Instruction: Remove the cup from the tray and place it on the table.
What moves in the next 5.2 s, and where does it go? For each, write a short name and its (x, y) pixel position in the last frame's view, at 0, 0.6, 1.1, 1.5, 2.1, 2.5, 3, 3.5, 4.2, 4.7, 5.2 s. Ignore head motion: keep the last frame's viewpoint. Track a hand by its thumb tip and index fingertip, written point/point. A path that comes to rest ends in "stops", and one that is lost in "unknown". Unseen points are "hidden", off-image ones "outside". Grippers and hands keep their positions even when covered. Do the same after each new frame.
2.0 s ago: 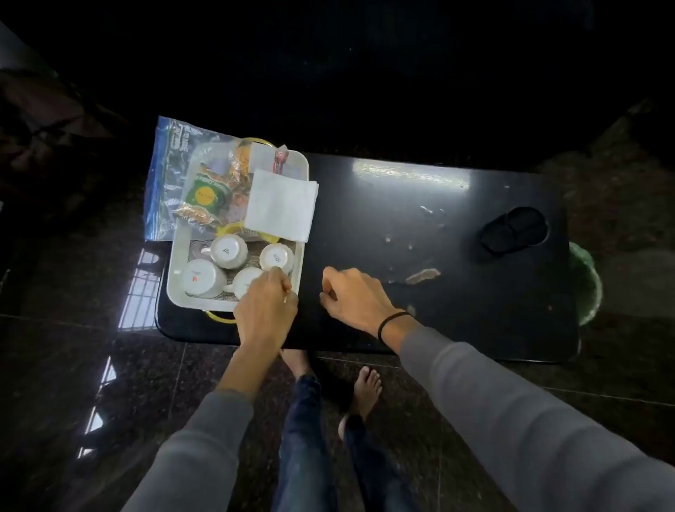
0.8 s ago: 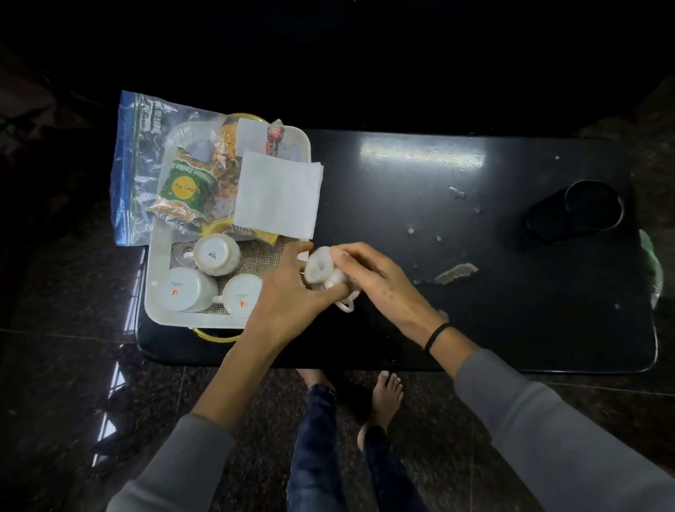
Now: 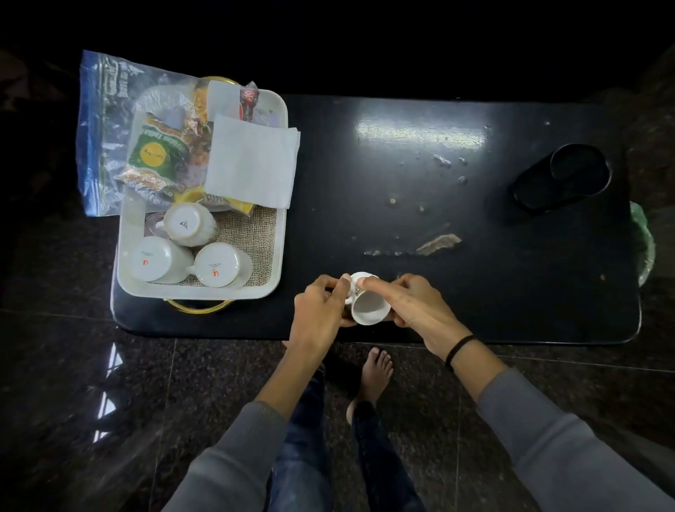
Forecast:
small white scalloped teacup: (368, 299) (365, 290) (353, 286) (362, 279) (362, 279) (362, 279) (362, 279) (362, 279) (362, 279) (362, 279) (372, 288)
small white scalloped teacup: (190, 224) (190, 224) (190, 224) (190, 224) (190, 224) (190, 224) (190, 224) (203, 210) (225, 185) (415, 216) (453, 295)
white mug with red logo: (223, 265) (223, 265) (223, 265) (236, 265) (244, 259) (250, 252) (247, 256) (239, 258) stops
left hand: (345, 275)/(348, 290) (346, 261)/(344, 281) (305, 245)/(300, 249) (243, 269)/(224, 246) (253, 270)/(233, 233) (264, 265)/(240, 224) (259, 269)/(240, 229) (207, 223)/(190, 196) (245, 196)/(213, 153) (423, 212)/(413, 198) (378, 316)/(381, 261)
right hand: (361, 278)/(379, 296) (355, 255)/(377, 282) (339, 243)/(363, 249) (258, 258)/(264, 256) (255, 256)/(254, 247) (263, 254)/(263, 243) (261, 247)/(257, 243) (243, 224)/(234, 225) (238, 221)/(244, 173) (409, 245)/(410, 195) (440, 317)/(441, 270)

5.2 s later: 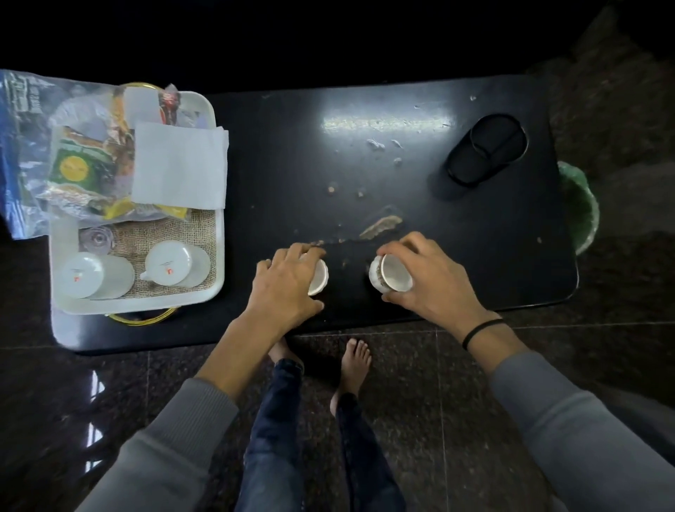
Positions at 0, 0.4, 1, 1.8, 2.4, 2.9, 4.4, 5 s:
white mug with red logo: (176, 264) (176, 264) (176, 264) (184, 244) (292, 195) (308, 217) (311, 223) (311, 223)
white mug with red logo: (96, 277) (96, 277) (96, 277) (96, 277) (96, 277) (96, 277) (111, 267) (127, 212)
left hand: (323, 303)/(321, 249) (325, 289)/(317, 245) (287, 258)/(278, 234) (203, 263)/(165, 230) (270, 203)/(268, 193) (283, 218)/(287, 209) (115, 275)/(94, 246) (144, 205)/(106, 180)
right hand: (382, 297)/(379, 251) (376, 299)/(372, 253) (303, 265)/(308, 226) (196, 268)/(174, 223) (273, 182)/(298, 196) (288, 185)/(299, 208) (103, 264)/(106, 255) (144, 194)/(174, 193)

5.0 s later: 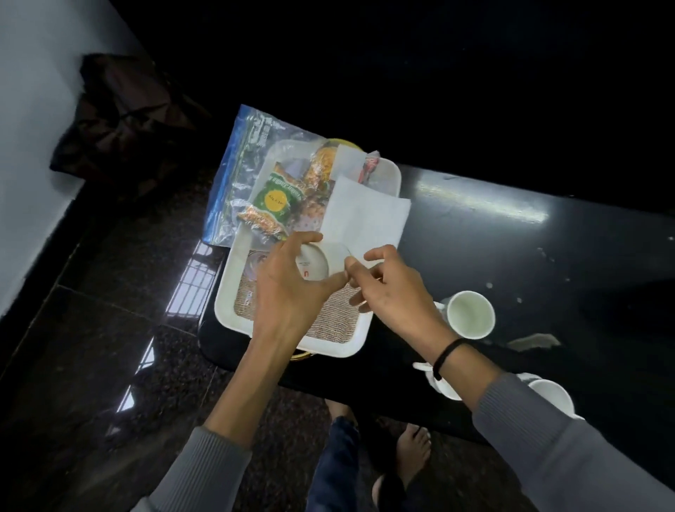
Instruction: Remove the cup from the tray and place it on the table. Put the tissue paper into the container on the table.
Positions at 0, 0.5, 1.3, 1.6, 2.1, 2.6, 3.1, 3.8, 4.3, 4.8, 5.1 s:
white mug with red logo: (322, 263) (499, 283) (571, 329) (540, 329) (531, 331) (534, 334) stops
white tissue paper: (366, 219) (366, 219) (366, 219) (366, 219) (366, 219) (366, 219) (361, 219) (385, 216) (516, 258) (664, 273) outside
left hand: (352, 268)/(324, 234) (518, 268)/(489, 268) (489, 313)/(473, 271) (480, 341)/(460, 280) (478, 339)/(459, 280) (465, 308)/(444, 259) (346, 249)/(319, 216) (376, 214)/(370, 208) (526, 227)/(531, 218) outside outside
right hand: (349, 255)/(361, 255) (549, 254)/(509, 259) (553, 349)/(581, 310) (532, 351)/(547, 307) (519, 357)/(539, 307) (477, 305)/(487, 273) (366, 258)/(375, 234) (386, 229)/(398, 209) (542, 254)/(534, 220) outside outside

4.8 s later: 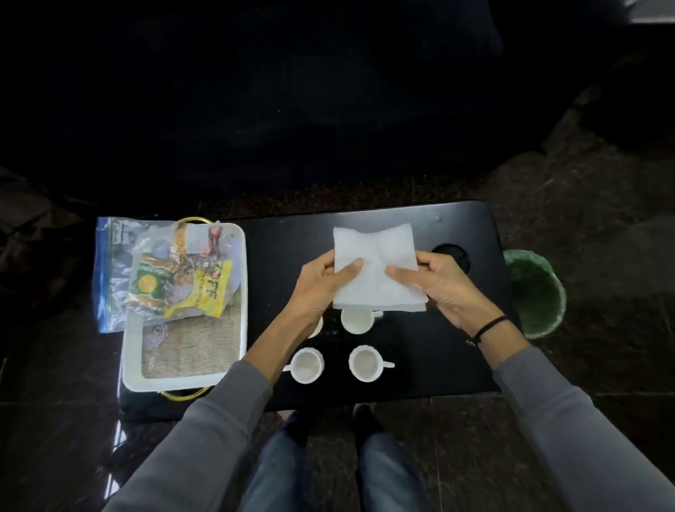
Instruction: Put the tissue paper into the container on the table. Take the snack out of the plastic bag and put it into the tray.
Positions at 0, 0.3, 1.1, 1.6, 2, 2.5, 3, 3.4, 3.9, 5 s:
white tissue paper: (378, 268) (413, 269) (458, 263) (459, 261) (449, 261) (454, 252) (448, 258) stops
clear zip bag with blue seal: (163, 274) (163, 274) (163, 274) (163, 274) (163, 274) (163, 274) (163, 274) (163, 274) (155, 269) (129, 268)
maroon and orange snack packet: (181, 243) (181, 243) (181, 243) (181, 243) (181, 243) (181, 243) (181, 243) (181, 243) (181, 243) (149, 246)
left hand: (362, 260)/(361, 255) (392, 275)/(391, 269) (403, 285)/(402, 280) (407, 282)/(406, 279) (415, 282)/(415, 278) (414, 270)/(418, 269) (325, 269)/(330, 267) (196, 284)/(200, 276) (125, 282)/(122, 268) (71, 282)/(90, 269)
right hand: (388, 270)/(386, 258) (425, 278)/(422, 264) (484, 255)/(479, 256) (483, 254)/(476, 248) (473, 257)/(467, 255) (457, 253)/(464, 247) (345, 271)/(350, 264) (203, 285)/(207, 276) (142, 288)/(147, 280) (74, 275)/(87, 268)

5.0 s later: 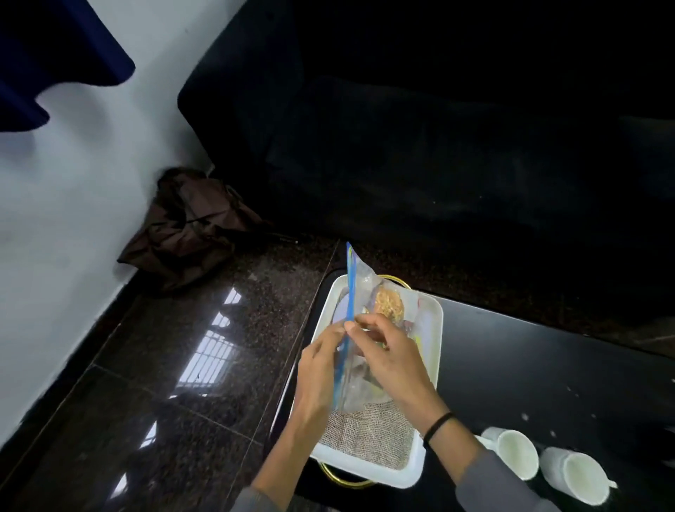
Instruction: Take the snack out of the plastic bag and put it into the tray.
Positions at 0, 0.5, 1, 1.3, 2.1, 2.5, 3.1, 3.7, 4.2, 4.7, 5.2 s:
clear zip bag with blue seal: (366, 322) (394, 346) (400, 350) (399, 345) (405, 393) (454, 403) (435, 354) (429, 399) (387, 393) (367, 407) (360, 421)
green snack packet: hidden hidden hidden (420, 367) (411, 373) (397, 364) (376, 352) (400, 385) (467, 384) (488, 365) (455, 325)
maroon and orange snack packet: (388, 305) (390, 313) (392, 321) (393, 327) (391, 401) (398, 398) (409, 393) (401, 435) (361, 414) (335, 432) (332, 447)
left hand: (340, 326)/(359, 319) (398, 329)/(407, 334) (391, 339)/(404, 351) (357, 345)/(355, 366) (400, 337)/(382, 355) (432, 391)/(432, 391) (355, 317)/(380, 350) (385, 362)/(383, 367) (334, 355)/(336, 380) (314, 361)/(310, 390) (313, 372)/(308, 397)
right hand: (352, 323)/(352, 315) (398, 350)/(397, 341) (417, 352)/(427, 364) (460, 347)/(468, 360) (420, 362)/(431, 360) (420, 347)/(407, 355) (483, 328)/(481, 368) (461, 404)/(440, 411) (464, 376)/(464, 377) (482, 349)/(490, 358) (455, 319)/(468, 329)

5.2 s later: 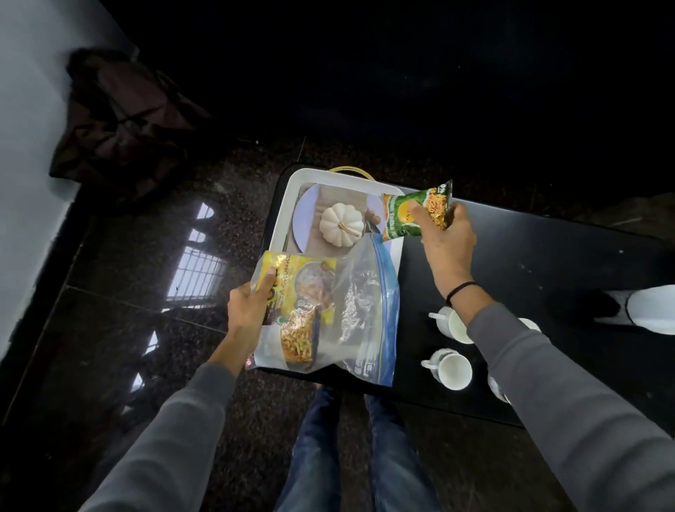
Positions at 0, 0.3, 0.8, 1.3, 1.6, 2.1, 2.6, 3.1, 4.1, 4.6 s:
clear zip bag with blue seal: (327, 311) (332, 313) (340, 310) (350, 296) (352, 296) (363, 278) (377, 293) (330, 310) (320, 312) (336, 314)
green snack packet: (416, 211) (394, 190) (365, 207) stops
maroon and orange snack packet: (301, 335) (302, 334) (311, 331) (324, 321) (331, 328) (350, 307) (372, 297) (432, 269) (354, 240) (354, 240)
left hand: (273, 270)/(271, 294) (278, 269)/(280, 292) (286, 264)/(291, 282) (296, 263)/(295, 286) (314, 263)/(308, 279) (312, 263)/(316, 272) (334, 276)/(328, 271) (284, 290)/(283, 290) (267, 301)/(267, 298) (280, 287)/(289, 286)
right hand: (416, 205)/(430, 215) (389, 185)/(407, 189) (401, 221)/(397, 216) (374, 289)/(363, 285) (353, 307)/(344, 302) (366, 288)/(366, 292) (390, 281)/(389, 283) (421, 259)/(425, 265) (395, 267)/(396, 265) (365, 293)/(358, 299)

